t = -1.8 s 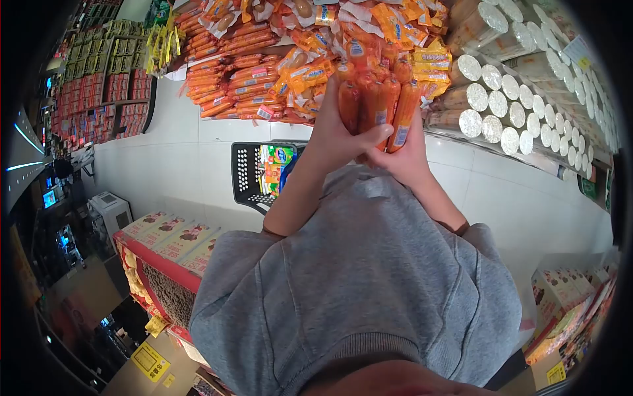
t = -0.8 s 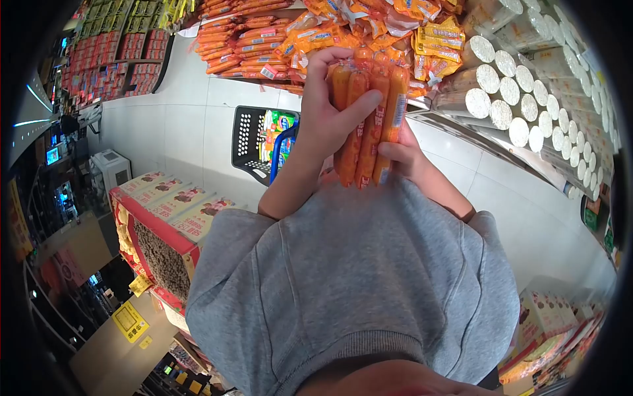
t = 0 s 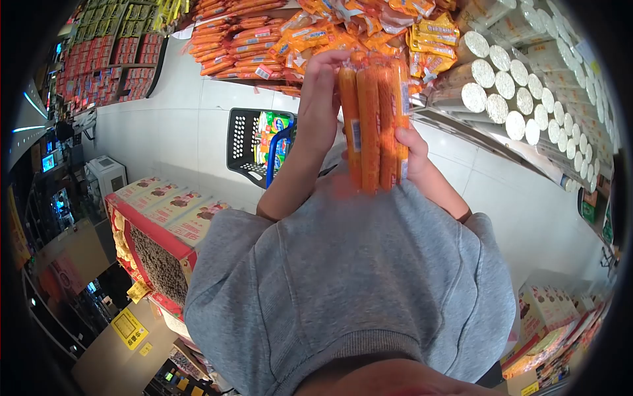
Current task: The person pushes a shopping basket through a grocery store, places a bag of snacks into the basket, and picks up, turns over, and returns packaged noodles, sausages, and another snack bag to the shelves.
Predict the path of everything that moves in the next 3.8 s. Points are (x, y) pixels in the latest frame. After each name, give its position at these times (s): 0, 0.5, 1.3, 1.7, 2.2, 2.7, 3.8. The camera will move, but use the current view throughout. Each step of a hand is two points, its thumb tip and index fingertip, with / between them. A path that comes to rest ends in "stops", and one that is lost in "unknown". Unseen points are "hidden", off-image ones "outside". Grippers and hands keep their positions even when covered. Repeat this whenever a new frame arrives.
net bundle of orange sausages: (374, 121) (332, 114) (301, 109) (348, 101) (355, 99) (311, 104) (300, 120)
left hand: (335, 67)/(344, 54) (270, 82)/(271, 76) (247, 115)/(218, 90) (262, 221)/(156, 149) (306, 138)/(287, 101) (327, 133)/(276, 85) (275, 135)/(271, 114)
right hand: (399, 127)/(363, 103) (344, 106)/(312, 108) (311, 107)/(283, 97) (352, 99)/(322, 82) (354, 115)/(334, 79) (310, 141)/(323, 74) (295, 146)/(287, 105)

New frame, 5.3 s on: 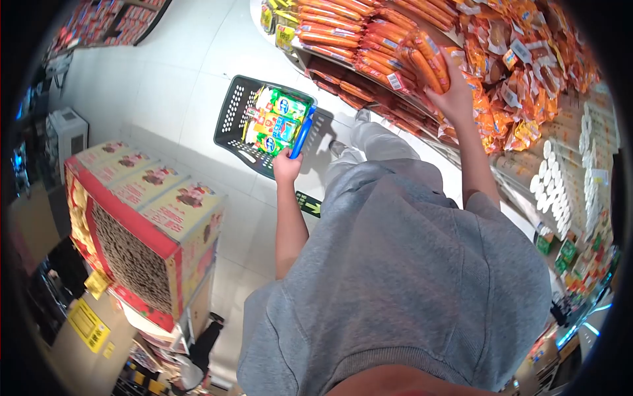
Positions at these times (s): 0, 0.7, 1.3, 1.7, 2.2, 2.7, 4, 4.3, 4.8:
net bundle of orange sausages: (428, 61) (430, 40) (440, 45) stops
net bundle of orange sausages: (329, 24) (329, 24) (329, 24) (346, 22) (339, 29) (323, 34) (321, 22) (328, 32) (303, 35)
black wheeled shopping basket with blue handle: (267, 124) (253, 108) (239, 86) stops
left hand: (301, 154)/(294, 157) (265, 141)/(264, 144) (312, 4)/outside outside outside outside outside outside outside
right hand: (429, 87)/(442, 49) (439, 59)/(447, 32) (385, 11)/(401, 2) (360, 7)/(390, 1) (362, 9)/outside (345, 15)/(337, 1) outside (323, 6)/outside outside

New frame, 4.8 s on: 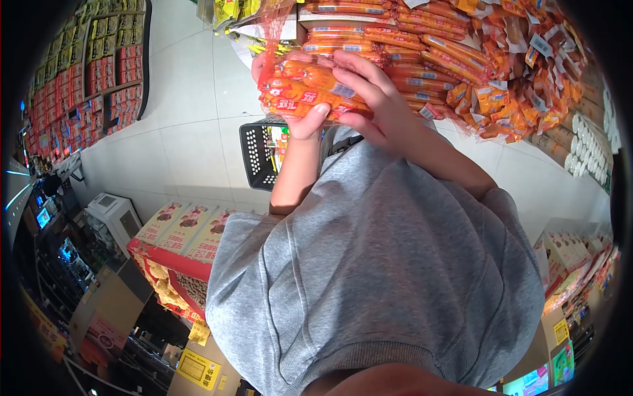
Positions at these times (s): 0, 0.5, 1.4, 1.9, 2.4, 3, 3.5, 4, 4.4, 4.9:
net bundle of orange sausages: (315, 90) (316, 96) (357, 66) (359, 73) (359, 67) (354, 71) (369, 75) (365, 87) (346, 43) (353, 35)
left hand: (324, 106)/(273, 56) (315, 121)/(280, 53) (382, 91)/(319, 29) (337, 49)/(317, 22) (338, 45)/(322, 28) (354, 71)/(322, 33) (369, 100)/(331, 50) (352, 103)/(323, 63) (332, 57)/(311, 43) (359, 43)/(321, 23)
right hand: (339, 118)/(332, 74) (339, 131)/(334, 135) (345, 131)/(335, 82) (381, 74)/(337, 73) (381, 49)/(335, 64) (358, 108)/(368, 47) (354, 122)/(370, 57) (363, 103)/(376, 61) (375, 60)/(358, 24) (383, 46)/(368, 18)

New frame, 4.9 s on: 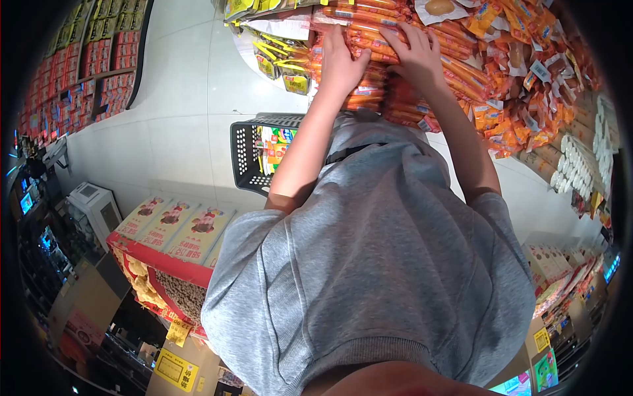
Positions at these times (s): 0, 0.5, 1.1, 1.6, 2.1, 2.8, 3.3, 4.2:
net bundle of orange sausages: (364, 44) (377, 45) (377, 48) (377, 48) (377, 48) hidden hidden hidden
black wheeled shopping basket with blue handle: (268, 153) (268, 153) (268, 153) (268, 153) (274, 189) (272, 202) (263, 200) (209, 188)
left hand: (371, 52)/(337, 27) (385, 52)/(359, 22) (381, 58)/(348, 23) (315, 92)/(298, 77) (327, 208)/(305, 207) (319, 205)/(315, 200) (310, 197)/(309, 194) (251, 209)/(250, 201)
right hand: (393, 58)/(384, 29) (381, 65)/(383, 36) (409, 70)/(435, 50) (382, 95)/(384, 72) (330, 189)/(312, 186) (316, 198)/(310, 191) (310, 199)/(306, 188) (249, 205)/(251, 197)

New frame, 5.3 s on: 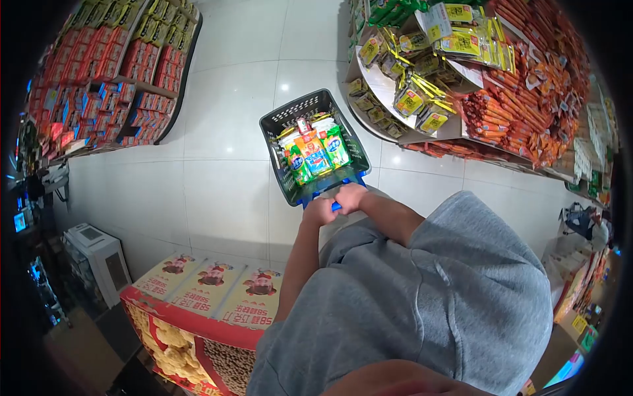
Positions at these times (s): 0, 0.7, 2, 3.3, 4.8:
black wheeled shopping basket with blue handle: (314, 148) (309, 102) (298, 38) outside outside
left hand: (336, 212)/(333, 206) (315, 158)/(311, 154) (294, 62)/(295, 61) outside outside
right hand: (342, 212)/(346, 205) (318, 158)/(319, 153) (298, 59)/(302, 58) outside outside

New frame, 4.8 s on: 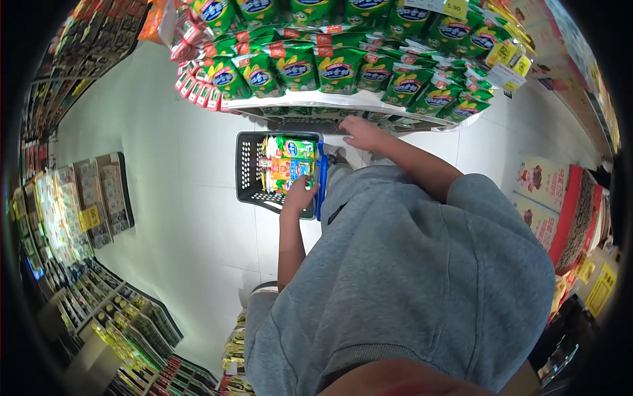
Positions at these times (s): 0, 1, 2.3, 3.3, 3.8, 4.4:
green bag of corn sausages: hidden (453, 94) (473, 96) (443, 104) (446, 93) (448, 104)
left hand: (319, 186)/(308, 180) (447, 88)/(455, 78) (481, 98)/(481, 90) (447, 118)/(438, 98) (448, 103)/(436, 81) (451, 104)/(442, 84)
right hand: (346, 140)/(341, 128) (462, 100)/(470, 88) (463, 118)/(477, 91) (446, 141)/(456, 134) (458, 125)/(457, 117) (453, 113)/(439, 100)

